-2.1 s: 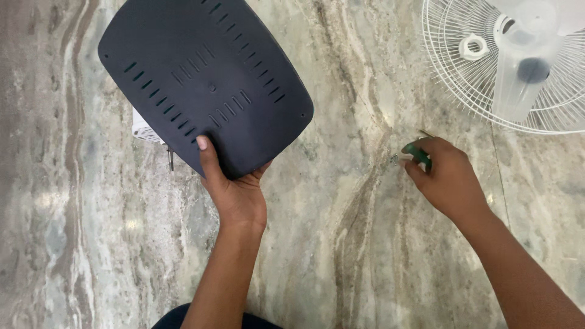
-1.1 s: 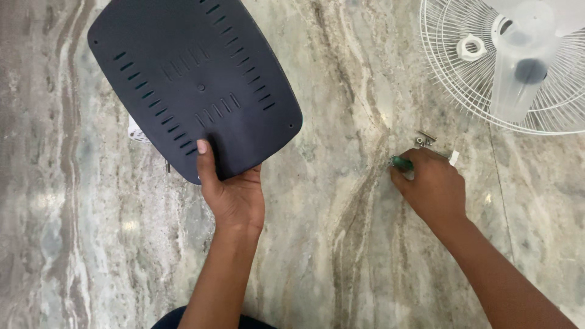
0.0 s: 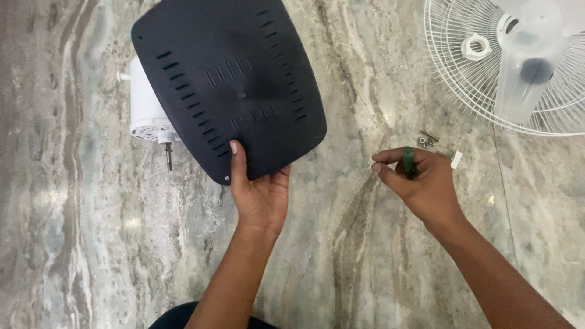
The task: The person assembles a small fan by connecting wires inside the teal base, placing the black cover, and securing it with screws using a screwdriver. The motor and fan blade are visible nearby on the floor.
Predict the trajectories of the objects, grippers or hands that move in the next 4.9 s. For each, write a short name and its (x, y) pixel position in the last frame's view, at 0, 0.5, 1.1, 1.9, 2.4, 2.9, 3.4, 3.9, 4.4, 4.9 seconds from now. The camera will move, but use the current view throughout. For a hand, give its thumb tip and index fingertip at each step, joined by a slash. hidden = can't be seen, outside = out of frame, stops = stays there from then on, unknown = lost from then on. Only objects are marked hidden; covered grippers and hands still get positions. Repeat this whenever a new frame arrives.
teal fan base with black cover: (230, 86) (254, 94) (283, 97) (295, 101) (300, 103) (300, 104) (300, 104) (297, 101) (256, 83) (257, 80)
green screwdriver: (409, 161) (401, 169) (394, 173) (388, 178) (389, 180) (392, 177) (388, 182) (396, 170) (394, 153) (375, 144)
small silver screw: (373, 163) (363, 162) (357, 161) (358, 162) (360, 164) (361, 163) (359, 165) (358, 161) (325, 137) (326, 133)
left hand: (233, 143)/(253, 133) (246, 157)/(281, 135) (273, 163)/(297, 144) (282, 164)/(304, 146) (286, 167)/(309, 148) (286, 167)/(308, 148) (287, 168)/(310, 151) (283, 164)/(307, 148) (259, 143)/(266, 126) (260, 139)/(269, 123)
right hand: (378, 167)/(377, 162) (368, 169)/(364, 160) (365, 168)/(359, 158) (361, 170)/(361, 159) (363, 171)/(363, 160) (365, 169)/(367, 160) (364, 171)/(365, 164) (364, 173)/(369, 150) (387, 157)/(387, 144) (385, 156)/(384, 139)

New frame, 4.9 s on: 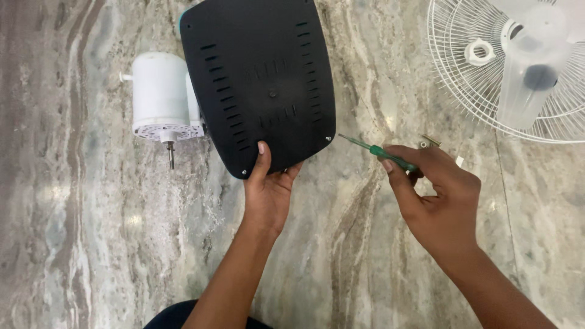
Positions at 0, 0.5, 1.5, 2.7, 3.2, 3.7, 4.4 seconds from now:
teal fan base with black cover: (260, 82) (268, 83) (277, 86) stops
green screwdriver: (378, 152) (375, 154) (373, 160) (371, 162) (368, 157) (366, 168) (368, 158)
small silver screw: (328, 138) (334, 140) (335, 146) stops
left hand: (260, 142)/(271, 126) (267, 143)/(278, 129) (275, 145)/(278, 130) stops
right hand: (389, 165)/(388, 147) (389, 167)/(383, 150) (377, 167)/(381, 160) (375, 169)/(386, 158) (381, 172)/(383, 154) (374, 172)/(388, 182) (382, 171)/(387, 156)

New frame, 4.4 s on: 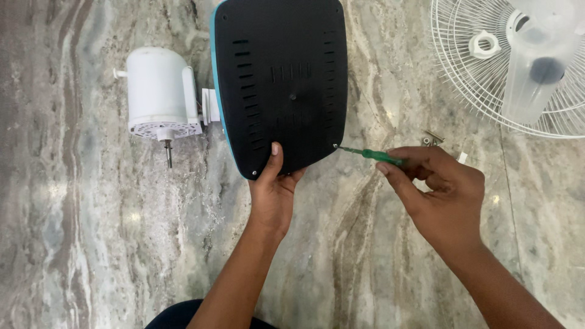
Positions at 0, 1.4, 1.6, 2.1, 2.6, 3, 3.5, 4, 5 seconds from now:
green screwdriver: (372, 154) (370, 169) (367, 167) (367, 164) (369, 167) (369, 163) (365, 161) (365, 170) (364, 168)
right hand: (386, 168)/(391, 152) (380, 167)/(398, 179) (374, 171)/(385, 176) (374, 177)/(376, 164) (383, 173)/(388, 185) (377, 176)/(390, 171) (383, 174)/(390, 163) (379, 173)/(407, 199) (371, 178)/(382, 179)

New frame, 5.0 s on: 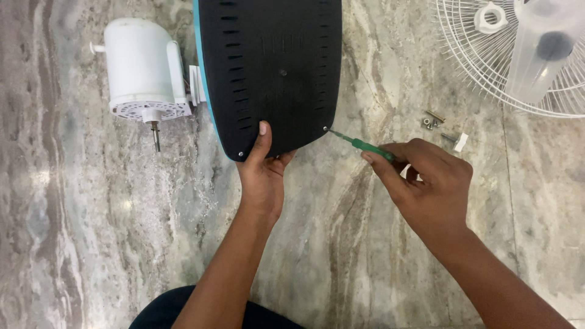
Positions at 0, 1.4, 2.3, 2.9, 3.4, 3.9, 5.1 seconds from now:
green screwdriver: (361, 145) (369, 143) (361, 152) (369, 145) (372, 142) (372, 140) (363, 151)
right hand: (368, 155)/(379, 156) (379, 151)/(386, 141) (371, 160)/(389, 176) (379, 155)/(386, 149) (388, 151)/(390, 138) (391, 148)/(390, 135) (377, 157)/(383, 157)

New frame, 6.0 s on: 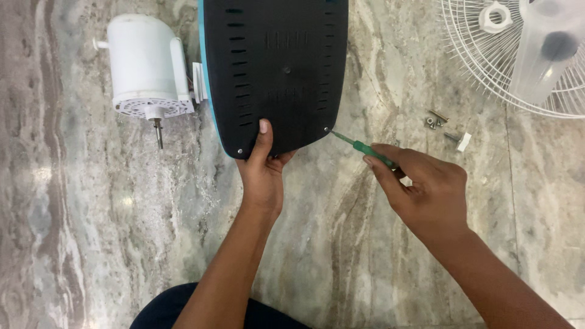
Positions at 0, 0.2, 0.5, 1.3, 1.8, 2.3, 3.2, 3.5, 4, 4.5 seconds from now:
teal fan base with black cover: (273, 60) (276, 62) (258, 57) (292, 65) (297, 70) (296, 71) (303, 78) (305, 81) (304, 79) (305, 76)
green screwdriver: (363, 148) (361, 150) (364, 143) (350, 169) (351, 171) (350, 170) (351, 177) (340, 172) (348, 175) (335, 172)
small silver screw: (326, 129) (327, 130) (324, 123) (316, 149) (316, 151) (315, 153) (316, 157) (314, 158) stops
left hand: (264, 123)/(263, 109) (267, 124)/(261, 109) (251, 120)/(258, 104) (290, 130)/(278, 112) (293, 132)/(280, 120) (290, 130)/(285, 118) (294, 134)/(289, 125) (295, 137)/(294, 131) (293, 135)/(288, 127) (293, 133)/(289, 127)
right hand: (370, 161)/(376, 152) (369, 160)/(374, 153) (379, 153)/(382, 148) (347, 178)/(343, 163) (346, 177)/(343, 164) (345, 178)/(344, 165) (343, 176)/(336, 177) (347, 170)/(333, 179) (345, 183)/(344, 173) (346, 184)/(342, 168)

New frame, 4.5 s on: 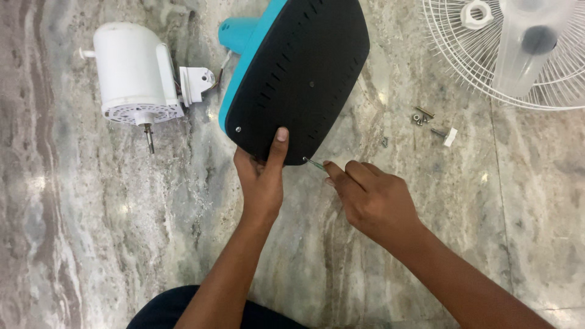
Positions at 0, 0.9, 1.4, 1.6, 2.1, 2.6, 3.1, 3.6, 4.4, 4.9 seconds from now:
teal fan base with black cover: (292, 76) (295, 71) (280, 60) (280, 61) (282, 63) (295, 73) (299, 69) (304, 67) (304, 78) (340, 92)
green screwdriver: (324, 168) (338, 172) (339, 166) (339, 166) (322, 161) (324, 164) (331, 168) (336, 155) (419, 136) (425, 109)
small silver screw: (304, 158) (308, 156) (299, 153) (300, 153) (301, 154) (304, 158) (300, 158) (303, 155) (301, 155) (327, 168)
left hand: (282, 131)/(279, 125) (279, 126)/(279, 124) (261, 122)/(263, 119) (263, 121)/(267, 123) (267, 120)/(271, 124) (285, 131)/(281, 128) (289, 134)/(284, 129) (294, 131)/(284, 120) (325, 65)/outside (347, 91)/(315, 32)
right hand: (335, 179)/(330, 164) (333, 172)/(327, 173) (339, 174)/(332, 163) (338, 175)/(332, 163) (343, 177)/(329, 158) (343, 177)/(328, 163) (327, 170)/(321, 164) (330, 157)/(327, 157) (414, 141)/(407, 127) (406, 140)/(408, 117)

